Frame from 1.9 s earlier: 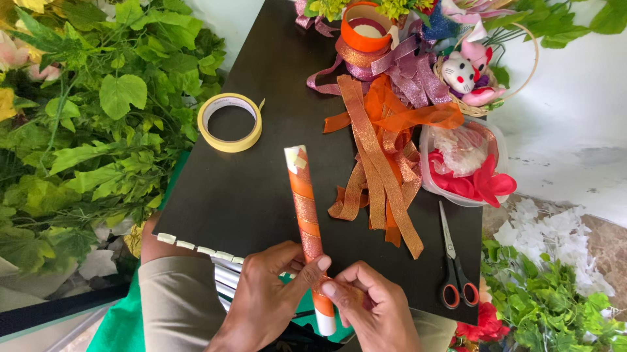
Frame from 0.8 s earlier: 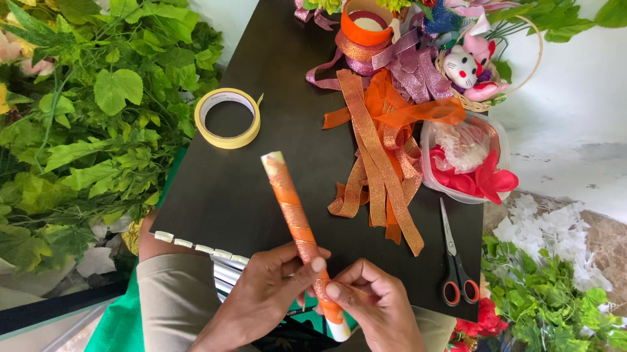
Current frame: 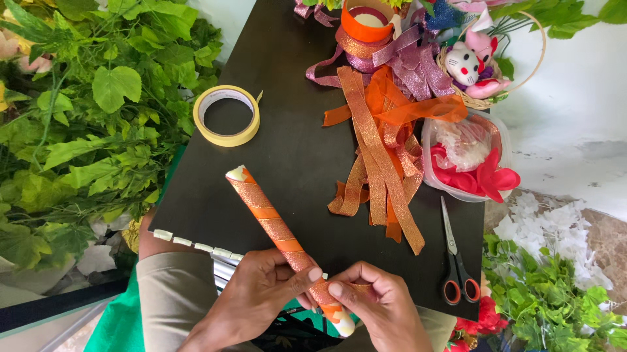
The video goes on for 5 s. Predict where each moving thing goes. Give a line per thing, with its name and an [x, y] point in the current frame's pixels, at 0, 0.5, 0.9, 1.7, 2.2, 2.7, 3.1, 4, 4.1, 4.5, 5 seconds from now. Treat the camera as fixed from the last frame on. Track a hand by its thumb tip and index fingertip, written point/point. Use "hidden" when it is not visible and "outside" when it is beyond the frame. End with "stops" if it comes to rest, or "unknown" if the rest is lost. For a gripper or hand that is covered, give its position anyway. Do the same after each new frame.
tube wrapped in orange ribbon: [290, 250] [289, 247] [286, 247] [290, 254] [291, 249] [290, 245] [291, 254] [285, 238] stops
left hand: [321, 272]/[321, 283] [321, 271]/[325, 280] [319, 270]/[320, 279] [319, 271]/[321, 286] [319, 266]/[317, 282] [318, 261]/[312, 279] [318, 270]/[321, 282] [323, 256]/[323, 279] [320, 257]/[320, 281] [321, 267]/[325, 282] [311, 246]/[315, 272]
right hand: [330, 286]/[329, 294] [336, 279]/[340, 291] [337, 280]/[345, 297] [337, 286]/[347, 300] [342, 283]/[352, 294] [341, 278]/[350, 294] [336, 285]/[350, 299] [332, 279]/[339, 290] [335, 276]/[336, 289] [337, 276]/[341, 291] [337, 280]/[340, 287]

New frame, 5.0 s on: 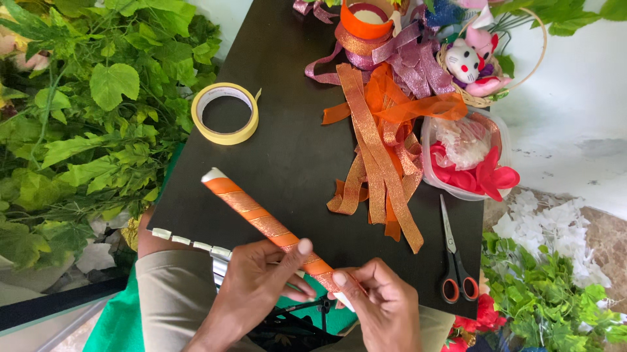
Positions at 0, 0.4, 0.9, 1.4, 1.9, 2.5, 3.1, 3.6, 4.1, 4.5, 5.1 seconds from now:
tube wrapped in orange ribbon: [280, 238] [268, 242] [266, 247] [260, 259] [246, 278] [238, 306] [235, 289] [230, 291] [233, 293] [234, 292] [213, 290]
left hand: [310, 244]/[314, 271] [307, 252]/[320, 263] [305, 266]/[314, 267] [300, 284]/[309, 278] [257, 337]/[287, 276] [312, 332]/[299, 285] [321, 295]/[271, 304] [314, 298]/[283, 308] [320, 302]/[309, 302] [315, 299]/[309, 300] [308, 273]/[257, 305]
right hand: [336, 278]/[339, 285] [342, 275]/[349, 287] [341, 277]/[347, 289] [340, 284]/[326, 278] [342, 298]/[335, 293] [309, 306]/[308, 291] [315, 298]/[320, 284] [325, 292]/[330, 290] [326, 288]/[336, 295] [324, 290]/[329, 270] [320, 273]/[315, 253]

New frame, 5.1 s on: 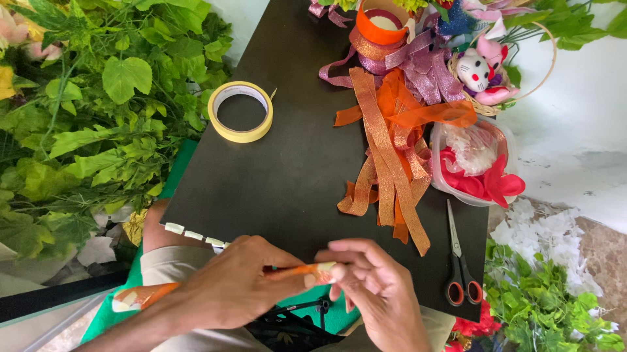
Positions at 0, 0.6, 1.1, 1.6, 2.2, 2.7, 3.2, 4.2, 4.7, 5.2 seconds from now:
tube wrapped in orange ribbon: [232, 285] [219, 273] [220, 282] [226, 289] [230, 289] [229, 288] [246, 268] [260, 251] [264, 253] [265, 254]
small piece of masking tape: hidden [346, 286] [351, 289] [325, 272] [330, 271] [322, 271] [337, 264] hidden hidden hidden
left hand: [325, 271]/[277, 300] [300, 254]/[289, 277] [302, 265]/[281, 287] [319, 279]/[273, 295] [319, 278]/[270, 290] [320, 276]/[275, 295] [328, 267]/[286, 279] [337, 264]/[330, 256] [337, 271]/[331, 257] [343, 273]/[336, 256]
right hand: [336, 272]/[330, 252] [354, 291]/[347, 294] [353, 293]/[351, 294] [331, 280]/[336, 285] [326, 278]/[334, 271] [327, 283]/[322, 273] [338, 277]/[331, 255] [349, 256]/[333, 236] [354, 253]/[332, 238] [347, 256]/[332, 244]

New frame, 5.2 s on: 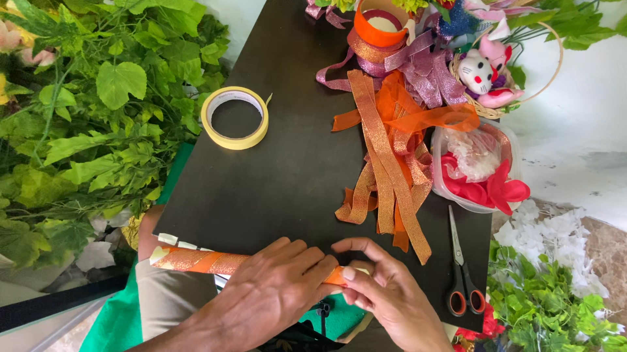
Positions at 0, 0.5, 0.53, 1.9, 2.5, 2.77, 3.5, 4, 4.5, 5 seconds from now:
tube wrapped in orange ribbon: [257, 267] [261, 268] [261, 269] [270, 235] [266, 226] [287, 210] [291, 211] [286, 243] [278, 266] [270, 276]
short pink glitter ribbon: hidden hidden hidden hidden hidden hidden [409, 55] [415, 178] [362, 252] [354, 252]
left hand: [338, 286]/[330, 268] [334, 290]/[333, 277] [336, 290]/[336, 276] [216, 204]/[241, 188] [285, 156]/[298, 186] [299, 154]/[311, 183] [303, 156]/[322, 188] [316, 186]/[332, 218] [332, 230]/[313, 265] [338, 239]/[313, 271]
right hand: [342, 269]/[328, 254] [340, 292]/[322, 271] [340, 293]/[323, 272] [334, 310]/[336, 264] [446, 170]/[446, 155] [442, 78]/[441, 69] [404, 60]/[406, 67] [436, 178]/[448, 169] [359, 237]/[350, 233] [352, 242]/[346, 216]

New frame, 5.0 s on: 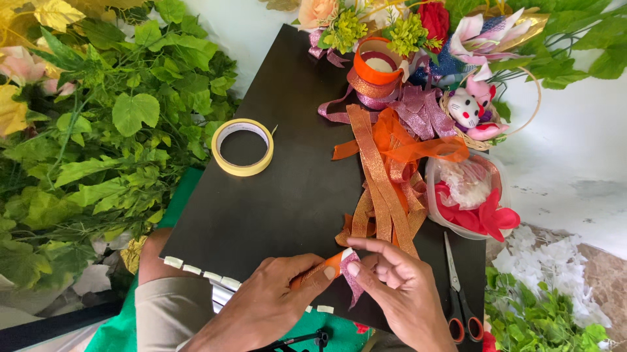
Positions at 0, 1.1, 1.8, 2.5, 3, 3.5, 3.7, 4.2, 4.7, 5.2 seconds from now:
tube wrapped in orange ribbon: [271, 303] [262, 301] [248, 284] [246, 289] [245, 294] stops
short pink glitter ribbon: [353, 280] [350, 283] [336, 266] [333, 270] [337, 278] [344, 291] [342, 293] stops
small piece of masking tape: [325, 309] [325, 309] [325, 309] [325, 308] [354, 315] [345, 278] [341, 278] [340, 270] stops
left hand: [337, 266]/[313, 298] [347, 270]/[320, 305] [326, 255]/[281, 285] [323, 259]/[289, 293] [334, 270]/[298, 300] [340, 291]/[310, 306] [337, 288]/[307, 303] [338, 284]/[307, 299] stops
right hand: [351, 269]/[345, 244] [353, 281]/[351, 256] [323, 317]/[314, 322] [323, 311]/[320, 312] [350, 325]/[348, 325] [355, 291]/[360, 300] [350, 295]/[354, 300] [348, 291]/[354, 291] [345, 285]/[365, 283] [350, 280]/[335, 263]

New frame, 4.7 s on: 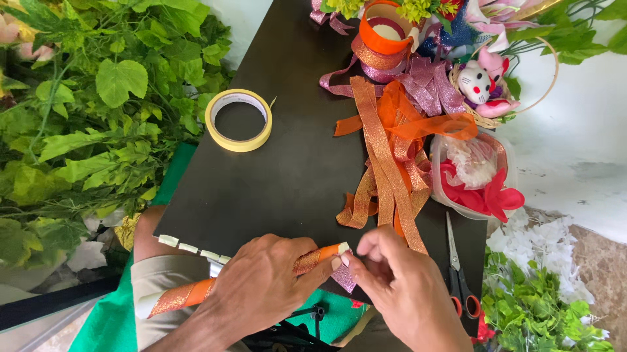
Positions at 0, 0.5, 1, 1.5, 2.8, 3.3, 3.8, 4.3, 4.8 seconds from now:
tube wrapped in orange ribbon: [244, 278] [244, 277] [249, 269] [264, 283] [304, 295] [304, 297] [320, 282] [317, 280] [319, 285]
short pink glitter ribbon: [343, 274] [344, 276] [345, 271] [352, 271] [349, 246] stops
small piece of masking tape: [343, 248] [346, 247] [350, 246] [357, 248] hidden hidden hidden hidden hidden
left hand: [339, 261]/[304, 277] [339, 261]/[307, 277] [338, 255]/[304, 277] [346, 255]/[303, 282] [348, 233]/[335, 285] [348, 234]/[338, 287] [344, 240]/[334, 279] [337, 230]/[331, 275] [339, 232]/[337, 277]
right hand: [346, 264]/[368, 263] [353, 260]/[338, 242] [350, 258]/[333, 231] [354, 258]/[338, 228] [355, 255]/[357, 269] [354, 256]/[352, 243] [345, 251]/[345, 265] [350, 252]/[352, 268] [354, 251]/[358, 266]

